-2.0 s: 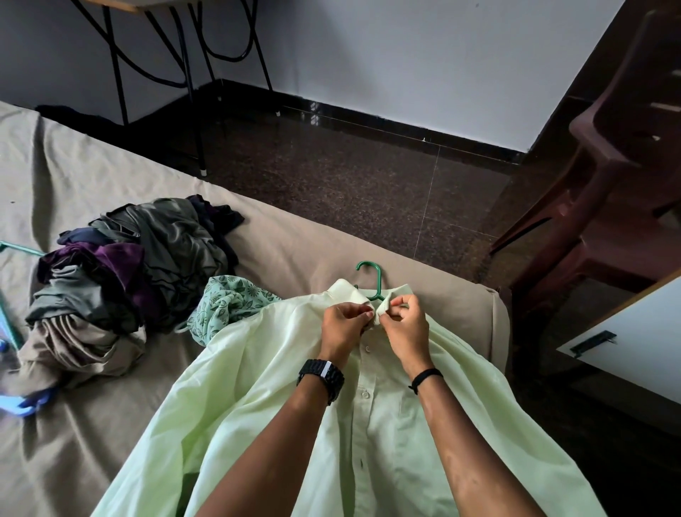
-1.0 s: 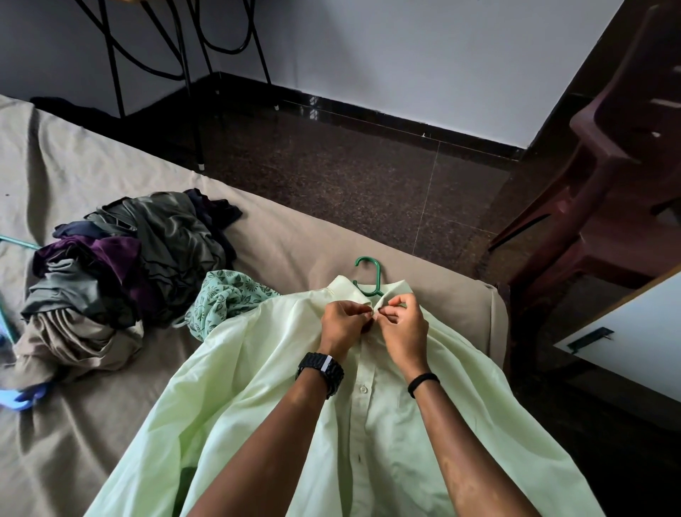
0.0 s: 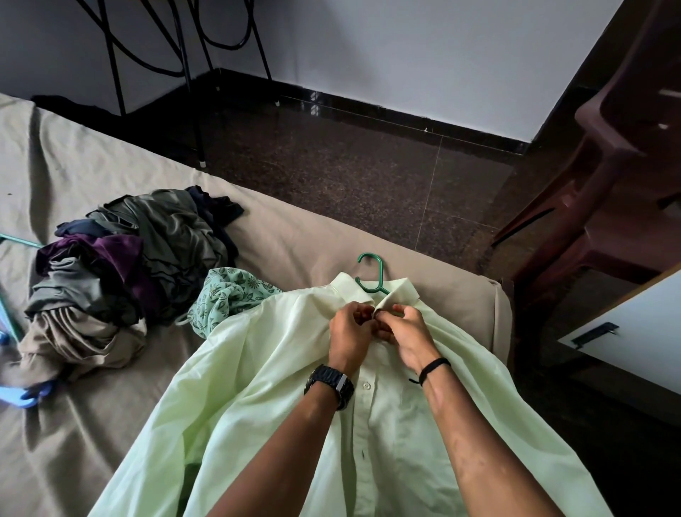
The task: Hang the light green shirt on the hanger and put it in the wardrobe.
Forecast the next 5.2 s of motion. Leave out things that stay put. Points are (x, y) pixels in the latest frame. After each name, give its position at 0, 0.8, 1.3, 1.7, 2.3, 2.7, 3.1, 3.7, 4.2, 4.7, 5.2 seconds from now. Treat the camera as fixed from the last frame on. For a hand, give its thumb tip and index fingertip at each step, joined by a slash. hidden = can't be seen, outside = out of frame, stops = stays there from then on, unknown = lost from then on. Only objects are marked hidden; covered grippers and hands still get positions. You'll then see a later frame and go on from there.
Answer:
light green shirt: (362, 421) (362, 422) (363, 419) (362, 417) (359, 401) (356, 384) (364, 365) (387, 375) (520, 347) outside outside
green plastic hanger: (377, 289) (376, 289) (378, 288) (375, 292) (376, 291) (375, 278) (375, 271) (419, 250) (654, 92) hidden hidden
left hand: (371, 324)/(373, 312) (365, 314)/(369, 318) (361, 319)/(365, 313) (356, 316)/(356, 323) (326, 289)/(327, 282) (336, 273)/(331, 266) (337, 269)/(337, 261) (392, 244)/(376, 236) (582, 62)/(574, 50) unknown
right hand: (374, 314)/(385, 306) (371, 310)/(384, 302) (375, 310)/(369, 302) (388, 320)/(370, 317) (393, 283)/(400, 270) (380, 281)/(383, 278) (379, 279)/(393, 276) (426, 260)/(442, 253) (668, 103)/outside unknown

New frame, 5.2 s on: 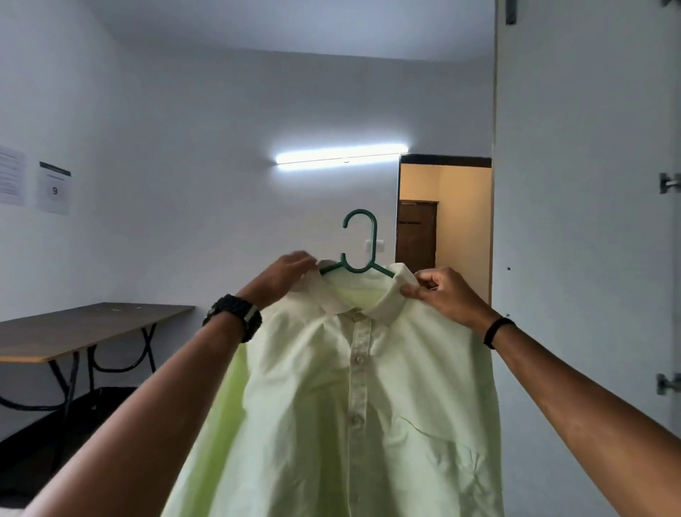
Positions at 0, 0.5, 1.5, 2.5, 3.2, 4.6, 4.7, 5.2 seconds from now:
light green shirt: (354, 405) (347, 387) (528, 358) outside outside hidden hidden hidden
green plastic hanger: (359, 269) (347, 248) (529, 249) outside outside outside outside outside
left hand: (317, 263)/(320, 269) (290, 255)/(289, 254) (489, 255)/(484, 253) outside outside unknown
right hand: (399, 287)/(406, 297) (426, 283)/(424, 291) (617, 266)/(620, 270) outside outside unknown

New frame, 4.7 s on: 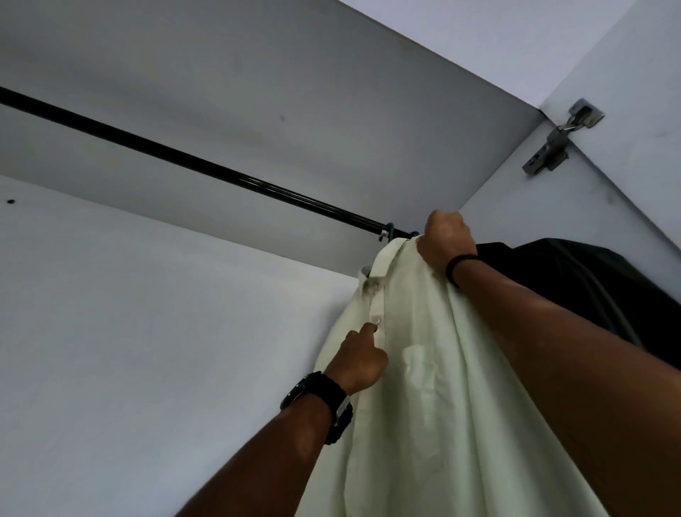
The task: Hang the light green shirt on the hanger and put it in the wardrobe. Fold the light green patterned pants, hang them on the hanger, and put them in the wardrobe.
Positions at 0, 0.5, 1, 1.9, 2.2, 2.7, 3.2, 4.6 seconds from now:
light green shirt: (415, 389) (451, 414) (477, 457) outside outside hidden hidden hidden
green plastic hanger: (388, 237) (395, 240) (426, 224) (663, 37) hidden hidden hidden hidden
left hand: (379, 352)/(376, 324) (450, 302)/(426, 307) (507, 365)/(491, 338) unknown
right hand: (427, 232)/(432, 227) (462, 260)/(457, 252) (518, 323)/(517, 311) unknown

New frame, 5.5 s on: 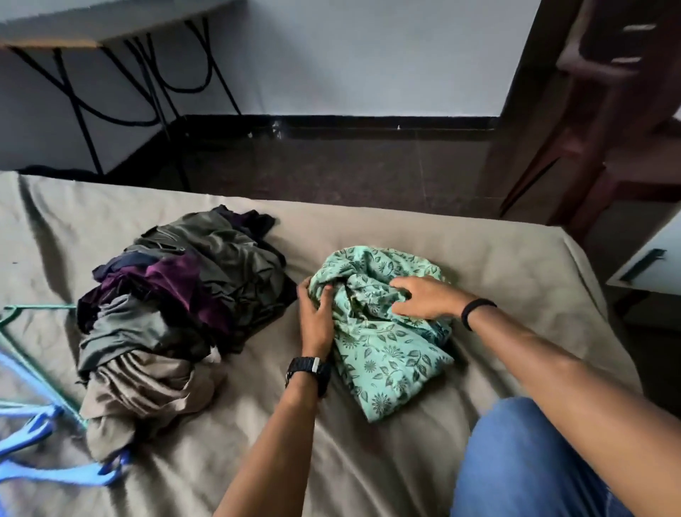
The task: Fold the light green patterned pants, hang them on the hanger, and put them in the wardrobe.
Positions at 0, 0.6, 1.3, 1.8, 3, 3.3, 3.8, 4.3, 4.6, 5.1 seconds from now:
light green patterned pants: (381, 328) (392, 313) (498, 264) (680, 273) outside (680, 243) (482, 322) (464, 334) (470, 350) (478, 386)
left hand: (330, 286)/(320, 280) (339, 267)/(332, 275) (414, 203)/(406, 211) (553, 242)/(489, 264) (469, 138)/(490, 197) (442, 144)/(469, 152) (371, 277)/(385, 276) (369, 269)/(406, 280) (377, 297)/(398, 299) (360, 251)/(342, 201)
right hand: (391, 306)/(386, 283) (370, 260)/(375, 257) (466, 189)/(450, 197) (540, 171)/(535, 179) (591, 140)/(599, 137) (577, 164)/(575, 132) (482, 276)/(467, 258) (423, 309)/(427, 311) (401, 293)/(399, 274) (403, 243)/(387, 226)

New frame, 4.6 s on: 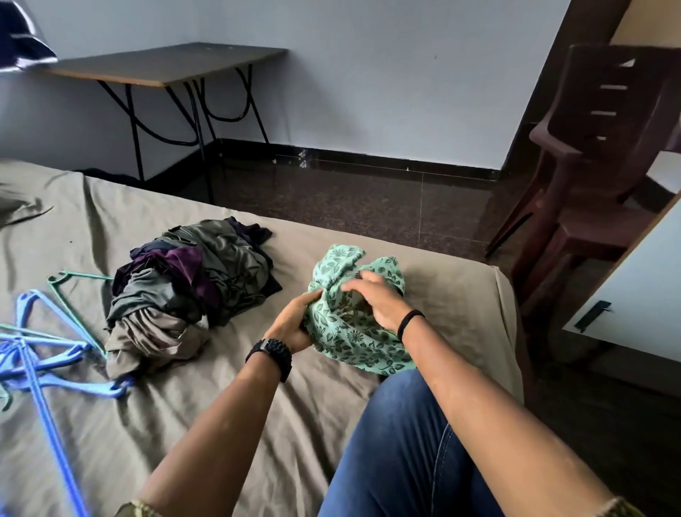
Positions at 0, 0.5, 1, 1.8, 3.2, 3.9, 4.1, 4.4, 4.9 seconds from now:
light green patterned pants: (353, 317) (343, 325) (381, 228) (485, 181) hidden outside outside outside outside
left hand: (326, 292)/(341, 297) (312, 256)/(306, 222) (350, 71)/(362, 41) outside unknown
right hand: (341, 291)/(346, 280) (337, 252)/(331, 241) (397, 151)/(398, 129) outside unknown

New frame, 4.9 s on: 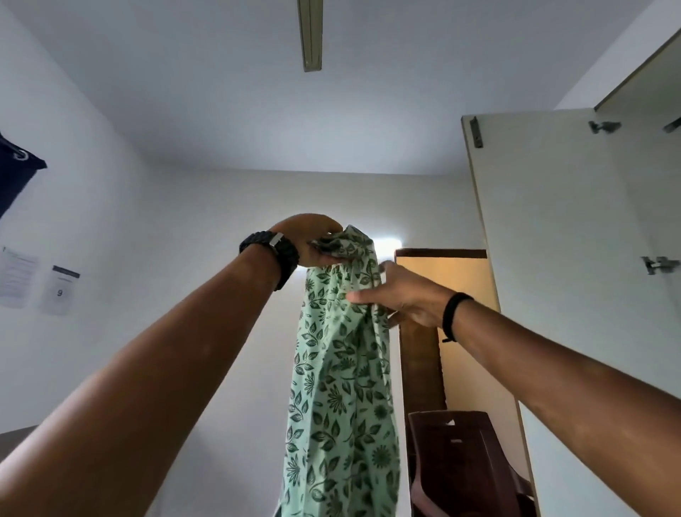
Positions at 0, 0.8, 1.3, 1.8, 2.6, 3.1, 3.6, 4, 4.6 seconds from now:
light green patterned pants: (343, 389) (371, 377) (349, 482) outside outside outside outside outside outside
left hand: (339, 229)/(343, 237) (363, 271)/(361, 258) (293, 353)/(290, 355) outside unknown
right hand: (345, 299)/(362, 282) (404, 297)/(400, 294) (312, 380)/(329, 390) outside outside outside outside outside outside

